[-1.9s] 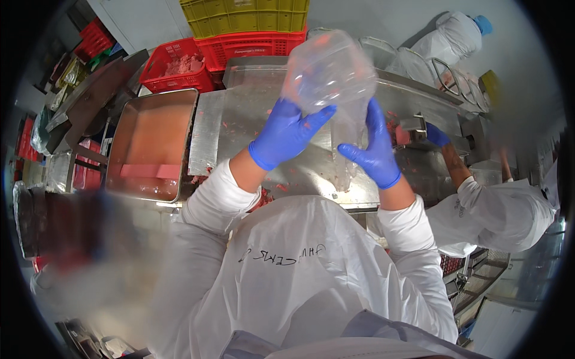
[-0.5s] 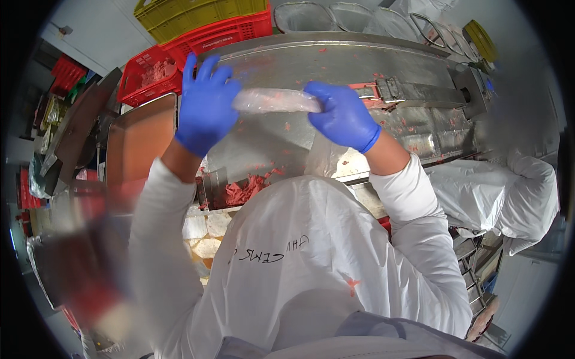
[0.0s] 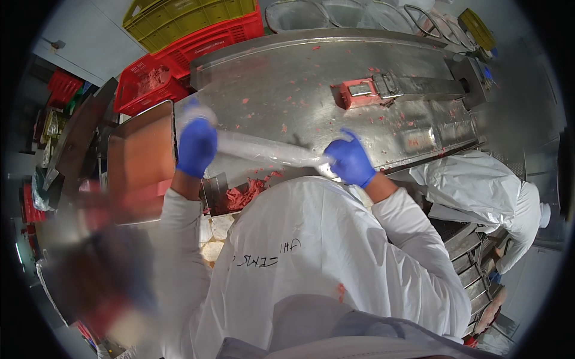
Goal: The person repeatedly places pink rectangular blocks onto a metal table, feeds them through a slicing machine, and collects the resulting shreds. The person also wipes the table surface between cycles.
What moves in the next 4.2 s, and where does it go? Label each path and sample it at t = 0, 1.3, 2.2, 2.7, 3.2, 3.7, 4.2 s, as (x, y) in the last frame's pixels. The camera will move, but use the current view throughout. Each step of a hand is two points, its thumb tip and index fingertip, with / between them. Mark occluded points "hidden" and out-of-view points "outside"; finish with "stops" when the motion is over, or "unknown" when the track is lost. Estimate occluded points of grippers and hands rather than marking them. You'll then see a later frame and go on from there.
clear plastic sleeve: (265, 150) (401, 85) hidden hidden hidden hidden hidden
long pink meat block: (355, 94) (355, 94) (361, 110) (366, 110) (295, 123) (273, 143) (231, 144)
clear plastic sleeve: hidden hidden (361, 110) (366, 110) (297, 116) (272, 142) (275, 136)
left hand: (222, 137)/(222, 128) (373, 115)/(372, 103) (377, 96)/(372, 100) (363, 105)/(357, 111) (265, 145)/(263, 119) (263, 153)/(254, 128) (276, 154)/(264, 124)
right hand: (336, 160)/(331, 153) (410, 93)/(413, 78) (387, 111)/(379, 111) (363, 118)/(355, 114) (348, 99)/(354, 89) (342, 140)/(349, 129) (325, 132)/(311, 127)

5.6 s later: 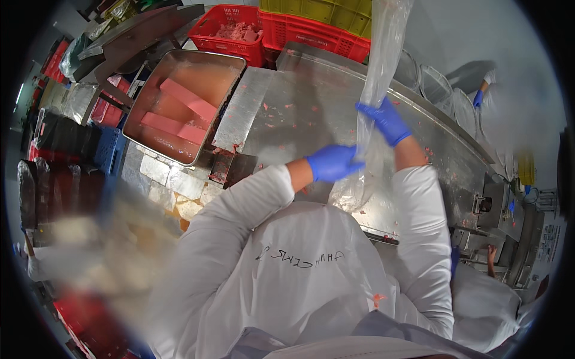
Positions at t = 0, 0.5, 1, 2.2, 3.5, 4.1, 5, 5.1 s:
clear plastic sleeve: (375, 94) (323, 165) (334, 168) (333, 168) hidden hidden hidden hidden
long pink meat block: hidden hidden (421, 166) (421, 166) (421, 166) (421, 166) (413, 176) (411, 174)
clear plastic sleeve: hidden hidden hidden hidden (397, 164) (397, 164) (402, 183) (401, 182)
left hand: (357, 166)/(356, 151) (275, 145)/(280, 141) (293, 205)/(306, 200) (325, 172)/(326, 153) (282, 195)/(274, 185) (369, 5)/(371, 12) (415, 171)/(407, 172) (409, 170)/(402, 171)
right hand: (360, 107)/(368, 93) (371, 189)/(366, 180) (376, 176)/(378, 170) (332, 181)/(333, 161) (421, 182)/(415, 181) (439, 192)/(436, 181) (412, 181)/(408, 174) (407, 179)/(403, 172)

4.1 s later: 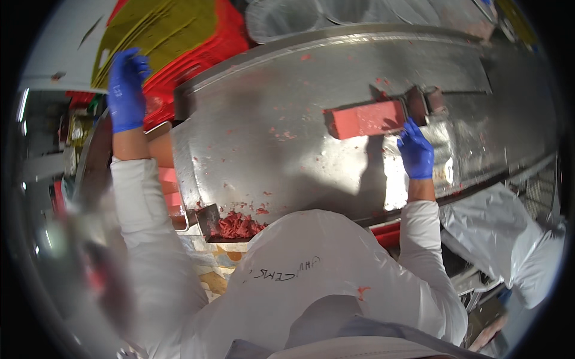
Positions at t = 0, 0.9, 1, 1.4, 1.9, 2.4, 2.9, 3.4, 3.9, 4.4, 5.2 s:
long pink meat block: (367, 119) (373, 133) (368, 134) (313, 152) (301, 174) (329, 180) (329, 181) (286, 182) (291, 182) (279, 190) (197, 175)
clear plastic sleeve: (367, 119) (374, 137) (371, 139) (316, 154) (310, 172) (333, 179) (330, 181) (285, 183) (290, 182) (277, 190) (203, 176)
left hand: (132, 59)/(145, 53) (369, 128)/(366, 129) (358, 133)/(357, 133) (248, 173)/(254, 157) (237, 178)/(235, 170) (284, 186)/(291, 159) (278, 186)/(285, 162) (225, 191)/(225, 170) (227, 195)/(226, 178) (218, 193)/(218, 175) (217, 182)/(217, 174)
right hand: (416, 137)/(409, 119) (376, 137)/(370, 129) (366, 141)/(359, 133) (281, 186)/(279, 173) (323, 154)/(330, 140) (386, 187)/(414, 181) (406, 177)/(416, 183) (352, 170)/(357, 173) (381, 160)/(379, 158) (358, 177)/(349, 179) (233, 191)/(237, 181)

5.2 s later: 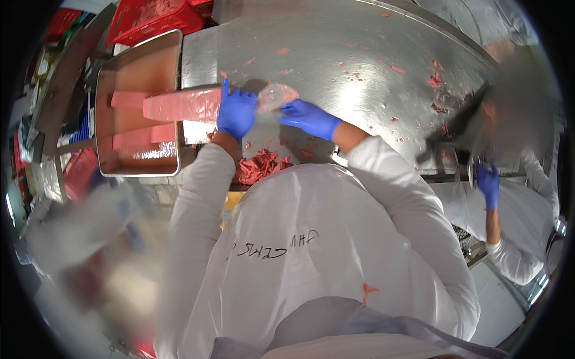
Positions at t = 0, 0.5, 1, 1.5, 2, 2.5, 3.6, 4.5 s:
long pink meat block: (198, 105) (141, 127) stops
clear plastic sleeve: (217, 103) (173, 120) (180, 130) (311, 73) (363, 143) (284, 139) (325, 142) hidden
left hand: (250, 110)/(251, 100) (193, 116)/(192, 116) (199, 127)/(197, 116) (281, 123)/(231, 78) (325, 198)/(318, 194) (225, 155)/(225, 150) (323, 144)/(313, 130) (312, 168)/(312, 133)
right hand: (283, 123)/(282, 112) (346, 154)/(355, 128) (370, 52)/(346, 10) (348, 100)/(343, 74) (406, 96)/(400, 88) (378, 126)/(375, 118) (336, 156)/(335, 140) (518, 50)/(514, 35)

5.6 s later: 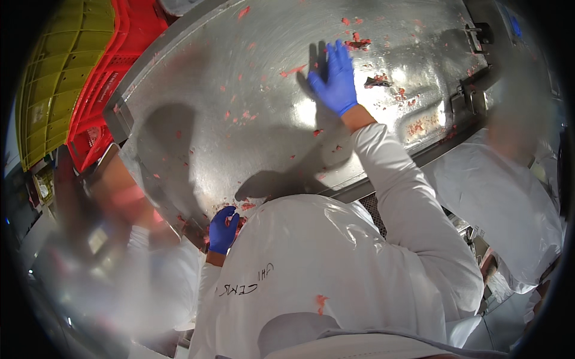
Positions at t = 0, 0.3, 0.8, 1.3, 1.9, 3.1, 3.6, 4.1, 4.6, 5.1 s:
long pink meat block: hidden hidden hidden (378, 77) (378, 77) (378, 77) (365, 82) (360, 87) (283, 118) (210, 176)
clear plastic sleeve: hidden hidden hidden hidden hidden (347, 75) (347, 76) (343, 88) (282, 118) (222, 158)
small pink meat scraps: (358, 40) (364, 35) (243, 203) (250, 200) hidden (254, 209) (254, 209) hidden hidden hidden
left hand: (236, 215)/(232, 209) (227, 213)/(226, 208) (221, 212)/(220, 207) (158, 150)/(150, 143) (243, 196)/(244, 182) (248, 194)/(247, 184) (332, 72)/(322, 56) (343, 82)/(344, 78) (214, 177)/(219, 149) (215, 179)/(191, 165)
right hand: (313, 71)/(337, 42) (317, 19)/(341, 7) (248, 194)/(236, 183) (273, 171)/(261, 162) (351, 167)/(355, 160) (340, 160)/(331, 154) (369, 91)/(354, 88) (346, 89)/(340, 86) (256, 195)/(248, 182) (309, 108)/(307, 102)

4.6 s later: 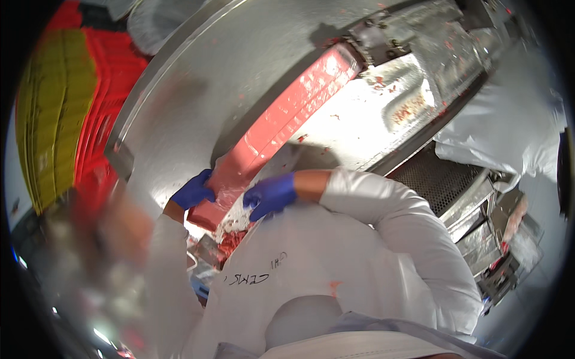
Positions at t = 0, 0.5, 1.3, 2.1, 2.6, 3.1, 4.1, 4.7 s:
long pink meat block: (270, 130) (210, 195) (164, 276) (148, 291) stops
clear plastic sleeve: (270, 130) (221, 178) (182, 241) (191, 243) (245, 201) (212, 263) (229, 261) (250, 331)
left hand: (216, 198)/(217, 171) (218, 200)/(194, 189) (213, 223)/(195, 216) (227, 223)/(223, 219) (215, 261)/(212, 255) (184, 313)/(177, 298) (240, 268)/(226, 267) (237, 285)/(222, 272)
right hand: (254, 208)/(246, 197) (291, 116)/(289, 110) (214, 219)/(219, 222) (252, 222)/(234, 217) (360, 64)/(353, 59) (282, 201)/(277, 199) (248, 267)/(232, 267) (264, 338)/(247, 352)

